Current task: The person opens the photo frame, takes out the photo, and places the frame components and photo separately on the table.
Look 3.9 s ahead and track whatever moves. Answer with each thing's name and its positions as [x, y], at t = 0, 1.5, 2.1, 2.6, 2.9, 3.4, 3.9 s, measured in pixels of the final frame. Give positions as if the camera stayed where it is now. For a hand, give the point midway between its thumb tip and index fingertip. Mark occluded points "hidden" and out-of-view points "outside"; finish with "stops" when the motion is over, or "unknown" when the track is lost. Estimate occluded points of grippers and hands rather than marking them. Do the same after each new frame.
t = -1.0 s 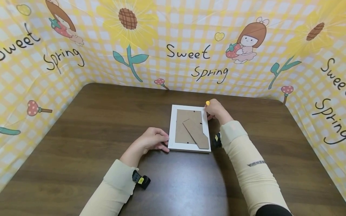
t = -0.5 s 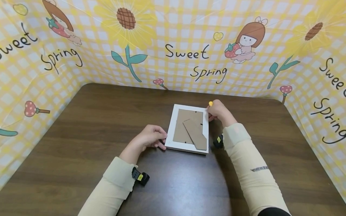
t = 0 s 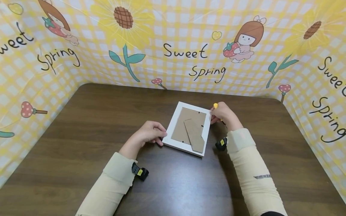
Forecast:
yellow-handled screwdriver: [216, 107] [227, 119] [230, 123] [229, 109] [220, 104] [213, 106] [213, 107]
left hand: [161, 134] [162, 125] [162, 121] [154, 122] [157, 128] [161, 129] [163, 128]
right hand: [204, 113] [212, 124] [214, 127] [216, 113] [210, 110] [206, 112] [206, 113]

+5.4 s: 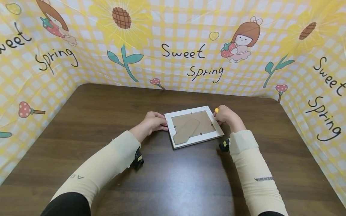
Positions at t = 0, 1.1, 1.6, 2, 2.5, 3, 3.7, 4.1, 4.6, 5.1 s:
yellow-handled screwdriver: [217, 112] [223, 120] [227, 121] [234, 116] [221, 111] [207, 113] [196, 118] [195, 118] stops
left hand: [161, 120] [164, 117] [163, 116] [159, 116] [160, 121] [164, 125] [165, 129] stops
right hand: [209, 118] [211, 125] [213, 124] [217, 109] [218, 93] [215, 102] [201, 109] [200, 110] [200, 110] [197, 110]

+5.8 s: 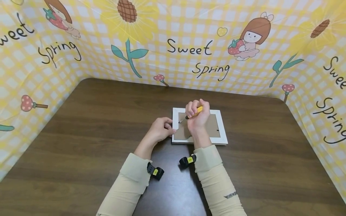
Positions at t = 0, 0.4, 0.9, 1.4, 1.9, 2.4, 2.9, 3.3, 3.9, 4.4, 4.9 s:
yellow-handled screwdriver: [193, 114] [189, 113] [193, 113] [188, 113] [183, 113] [191, 112] [193, 112] [200, 108] [211, 105] [231, 100] [230, 105]
left hand: [169, 127] [169, 127] [169, 127] [169, 127] [169, 127] [168, 127] [169, 127] [169, 126] [161, 129] [164, 135] [167, 135]
right hand: [193, 106] [188, 105] [194, 106] [187, 106] [178, 107] [191, 105] [194, 103] [199, 97] [208, 86] [213, 91] [215, 108]

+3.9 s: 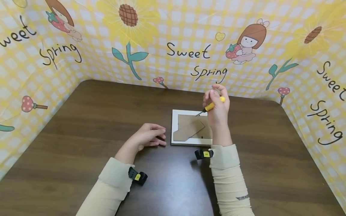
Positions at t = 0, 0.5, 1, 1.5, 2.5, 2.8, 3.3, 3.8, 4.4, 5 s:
yellow-handled screwdriver: [210, 107] [229, 102] [227, 107] [225, 110] [226, 113] [229, 118] [231, 122] [230, 123] stops
left hand: [160, 130] [163, 136] [166, 136] [166, 135] [164, 128] [163, 125] [162, 120] [162, 118] [163, 113] [163, 111]
right hand: [206, 88] [212, 93] [213, 110] [212, 115] [213, 118] [213, 120] [214, 123] [215, 125] [214, 126] [214, 129]

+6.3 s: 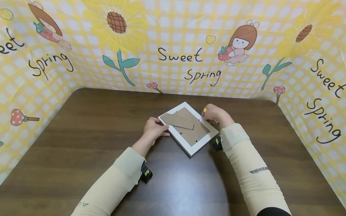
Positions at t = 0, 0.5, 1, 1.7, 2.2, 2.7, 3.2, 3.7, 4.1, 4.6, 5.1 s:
yellow-handled screwdriver: [205, 112] [207, 112] [207, 113] [206, 118] [206, 121] [207, 124] [208, 125] [223, 120] [215, 120] [199, 122] [197, 124]
left hand: [159, 124] [160, 122] [161, 120] [161, 118] [163, 116] [163, 117] [164, 117] [159, 122] [159, 127] [162, 127] [163, 131]
right hand: [197, 118] [198, 119] [199, 120] [200, 124] [202, 126] [201, 129] [202, 131] [206, 118] [209, 101] [205, 111] [202, 113]

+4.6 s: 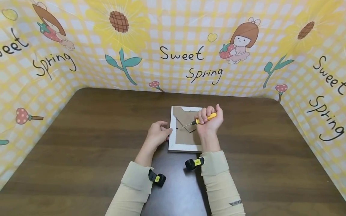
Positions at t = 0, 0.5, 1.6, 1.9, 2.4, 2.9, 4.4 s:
yellow-handled screwdriver: [201, 120] [199, 122] [196, 123] [196, 123] [191, 121] [184, 117] [184, 116]
right hand: [207, 109] [204, 111] [201, 115] [200, 115] [193, 112] [179, 110] [179, 109]

